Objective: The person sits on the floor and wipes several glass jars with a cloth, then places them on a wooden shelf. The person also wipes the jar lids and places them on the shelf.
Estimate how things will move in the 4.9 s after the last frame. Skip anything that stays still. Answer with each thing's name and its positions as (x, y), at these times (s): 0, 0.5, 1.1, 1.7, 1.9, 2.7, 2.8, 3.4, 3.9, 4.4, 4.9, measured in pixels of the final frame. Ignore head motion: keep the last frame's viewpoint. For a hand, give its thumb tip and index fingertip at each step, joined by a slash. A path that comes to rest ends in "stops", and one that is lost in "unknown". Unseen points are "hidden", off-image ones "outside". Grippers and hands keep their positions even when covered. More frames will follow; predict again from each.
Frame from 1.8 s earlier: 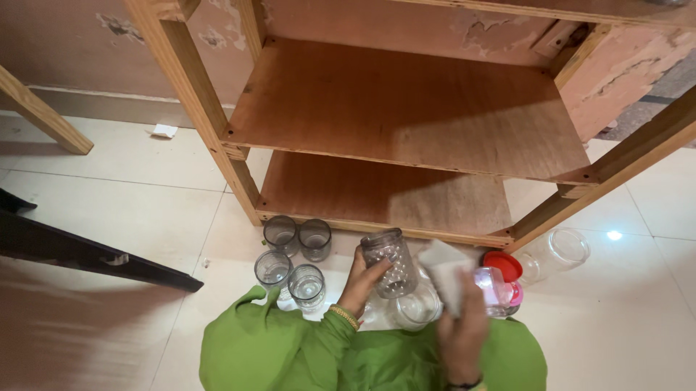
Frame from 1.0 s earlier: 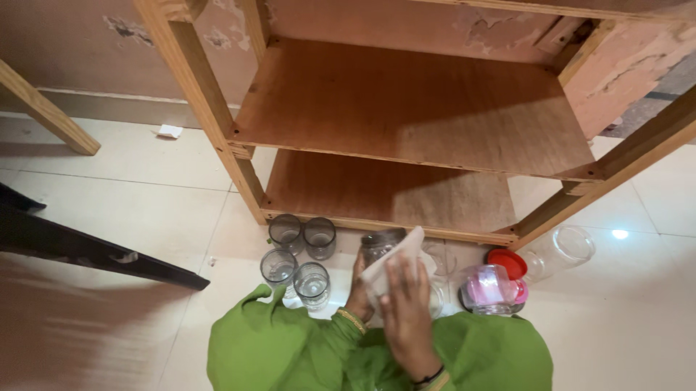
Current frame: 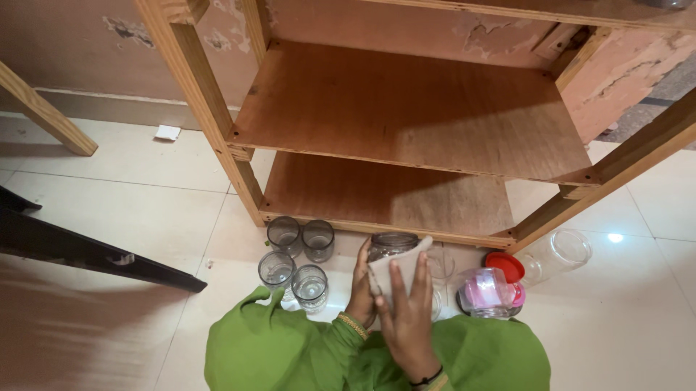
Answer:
diamond-textured smoky glass jar: (393, 256) (400, 272) (399, 272) (400, 279) (395, 267) (402, 279) (401, 280) (390, 280) (379, 263) (387, 267) (401, 281)
white wiping cloth: (399, 269) (423, 273) (422, 270) (423, 277) (399, 280) (430, 267) (419, 270) (403, 266) (388, 280) (410, 279) (418, 271)
left hand: (379, 261)/(381, 237) (385, 263)/(388, 241) (396, 269)/(396, 246) (390, 264)/(401, 249) (386, 263)/(391, 246) (380, 256)/(392, 252) (383, 259)/(395, 256) (368, 257)/(387, 253) (366, 251)/(370, 240) (367, 249)/(377, 242) (393, 265)/(400, 250)
right hand: (383, 294)/(405, 260) (410, 285)/(429, 252) (412, 282)/(430, 252) (430, 270)/(426, 248) (407, 283)/(424, 255) (437, 260)/(431, 251) (427, 262)/(429, 249) (413, 264)/(419, 241) (390, 285)/(412, 257) (412, 274)/(413, 261) (427, 263)/(435, 241)

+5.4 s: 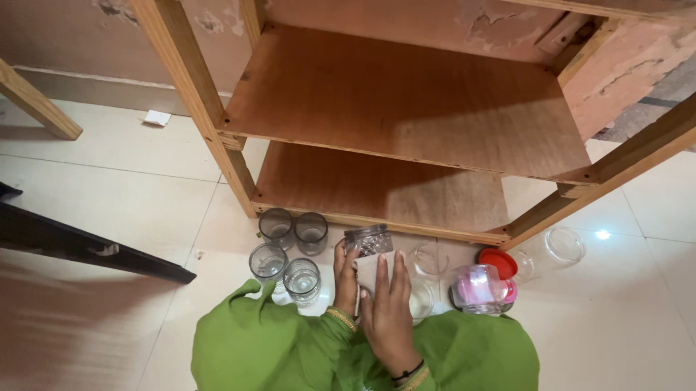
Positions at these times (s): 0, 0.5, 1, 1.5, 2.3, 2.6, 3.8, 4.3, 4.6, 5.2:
diamond-textured smoky glass jar: (370, 252) (394, 277) (395, 278) (384, 263) (383, 266) (396, 282) (402, 269) (405, 295) (409, 275) (409, 285)
white wiping cloth: (374, 272) (422, 263) (419, 268) (388, 271) (384, 284) (428, 258) (437, 266) hidden hidden hidden
left hand: (360, 246)/(357, 234) (370, 254)/(389, 247) (379, 253)/(395, 251) (373, 255)/(386, 248) (363, 246)/(379, 252) (380, 255)/(396, 256) (398, 285)/(412, 252) (394, 311)/(424, 283) (402, 292)/(429, 279) (401, 302)/(429, 286)
right hand: (369, 289)/(392, 255) (429, 265)/(416, 252) (418, 266)/(421, 245) (387, 276)/(416, 244) (377, 297)/(410, 261) (424, 265)/(415, 258) (429, 287)/(430, 281) (404, 313)/(392, 304) (406, 301)/(402, 283) (402, 306)/(397, 286)

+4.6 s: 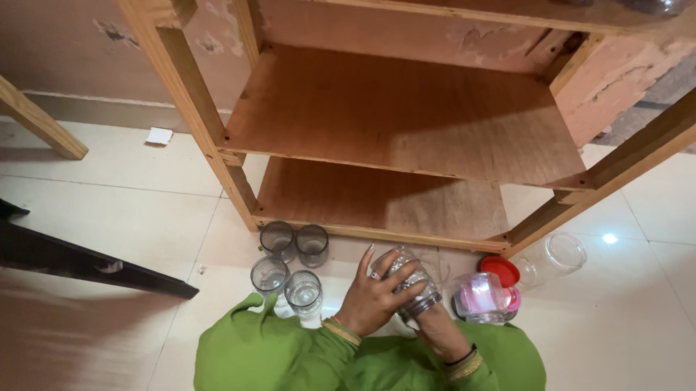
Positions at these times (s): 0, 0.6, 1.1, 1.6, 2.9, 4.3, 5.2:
diamond-textured smoky glass jar: (406, 282) (406, 292) (408, 296) (408, 298) (379, 262) (378, 270) (378, 270)
white wiping cloth: hidden hidden hidden hidden (454, 254) (392, 264) (391, 262)
left hand: (400, 299)/(425, 285) (399, 309)/(426, 293) (399, 327)/(430, 300) (398, 326)/(428, 303) (391, 274)/(367, 238) (373, 262)/(372, 247) (367, 256)/(379, 253)
right hand: (404, 308)/(400, 290) (400, 313)/(396, 293) (397, 313)/(391, 292) (395, 312)/(386, 298) (449, 280)/(452, 269) (375, 291)/(403, 254) (386, 279)/(403, 250)

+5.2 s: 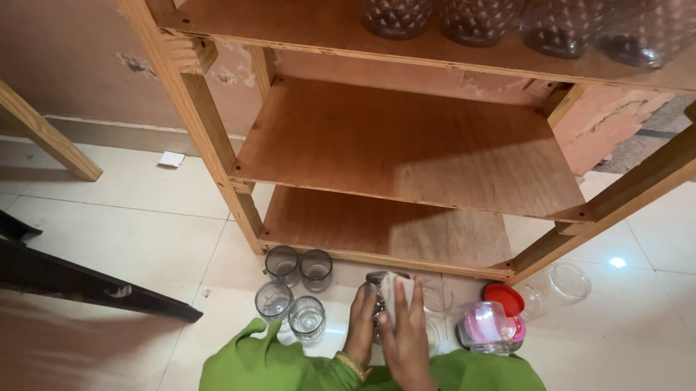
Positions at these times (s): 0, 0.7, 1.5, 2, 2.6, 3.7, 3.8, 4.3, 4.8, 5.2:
diamond-textured smoky glass jar: (383, 301) (387, 307) (402, 308) (390, 312) (392, 312) (398, 310) (398, 310) (398, 308) (391, 297) (398, 298)
white wiping cloth: (396, 293) (413, 278) (434, 296) (417, 305) (415, 305) (421, 309) (422, 309) (420, 313) (464, 260) (442, 254)
left hand: (372, 287)/(384, 283) (368, 287)/(384, 283) (386, 292)/(387, 281) (384, 297)/(390, 285) (392, 304)/(385, 283) (406, 319)/(395, 287) (405, 319)/(396, 287) (404, 315)/(393, 286) (397, 306)/(385, 283) (404, 307)/(392, 285)
right hand: (390, 312)/(408, 282) (412, 290)/(409, 271) (422, 306)/(437, 283) (403, 322)/(414, 297) (383, 338)/(418, 288) (388, 342)/(432, 291) (388, 343)/(432, 291) (385, 343)/(429, 291) (459, 268)/(474, 244) (507, 293)/(532, 284)

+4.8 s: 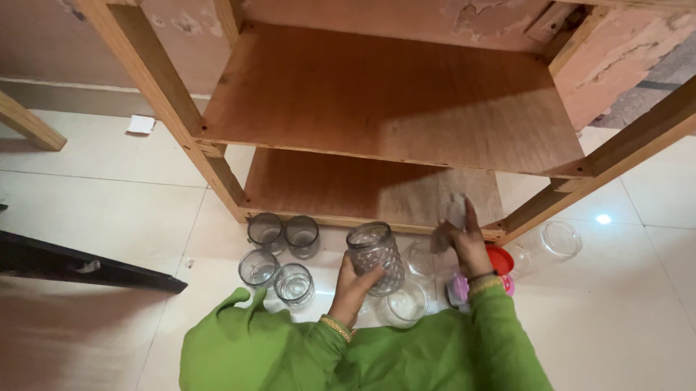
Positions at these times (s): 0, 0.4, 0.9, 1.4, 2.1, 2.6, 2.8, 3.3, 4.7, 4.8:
diamond-textured smoky glass jar: (375, 258) (382, 259) (402, 281) (382, 261) (348, 219) (360, 193) stops
white wiping cloth: (451, 219) (429, 214) (429, 214) (429, 214) (429, 214) (429, 214) (429, 214) (428, 214) (422, 225) (422, 232)
dark grey jar lid: hidden hidden hidden (448, 289) (453, 276) (415, 241) (414, 235) (387, 244) (388, 258) (383, 256)
clear square glass jar: (461, 289) (461, 289) (442, 281) (392, 301) stops
purple lid: hidden (464, 289) (440, 284) (422, 280) stops
left hand: (381, 267)/(369, 244) (388, 268)/(376, 246) (402, 284)/(397, 263) (390, 274)/(377, 248) (366, 234)/(343, 212) (372, 211)/(340, 193) (398, 241)/(366, 212) (387, 249)/(385, 251) (376, 251)/(380, 257) (375, 250)/(379, 256)
right hand: (446, 227)/(462, 202) (493, 250)/(519, 240) (437, 267)/(442, 254) (448, 266)/(453, 265) (444, 275)/(450, 273) (427, 264)/(428, 258) (427, 259)/(426, 252) (418, 239)/(433, 217) (429, 230)/(432, 220) (438, 234)/(445, 227)

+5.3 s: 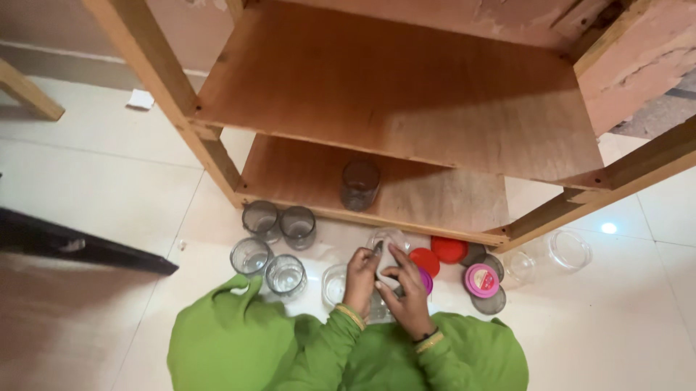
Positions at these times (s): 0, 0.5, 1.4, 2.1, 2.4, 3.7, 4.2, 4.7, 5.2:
white wiping cloth: (390, 264) (393, 260) (398, 260) (389, 251) (369, 297) (361, 284) (372, 287) (375, 282) (377, 281)
dark grey jar lid: (377, 254) (379, 271) (376, 265) (373, 272) (351, 283) (361, 276) (362, 282) (367, 285) (371, 289)
left hand: (378, 254)/(380, 257) (368, 261)/(373, 265) (355, 265)/(359, 264) (355, 268)/(361, 264) (339, 261)/(347, 259) (345, 257)/(366, 255) (350, 260)/(369, 254) (359, 260)/(378, 255) (364, 262)/(383, 259)
right hand: (382, 283)/(389, 274) (390, 284)/(389, 272) (388, 284)/(388, 271) (388, 286)/(381, 270) (374, 297)/(371, 285) (364, 306)/(356, 293) (376, 301)/(366, 286) (378, 294)/(373, 281) (381, 293)/(376, 279)

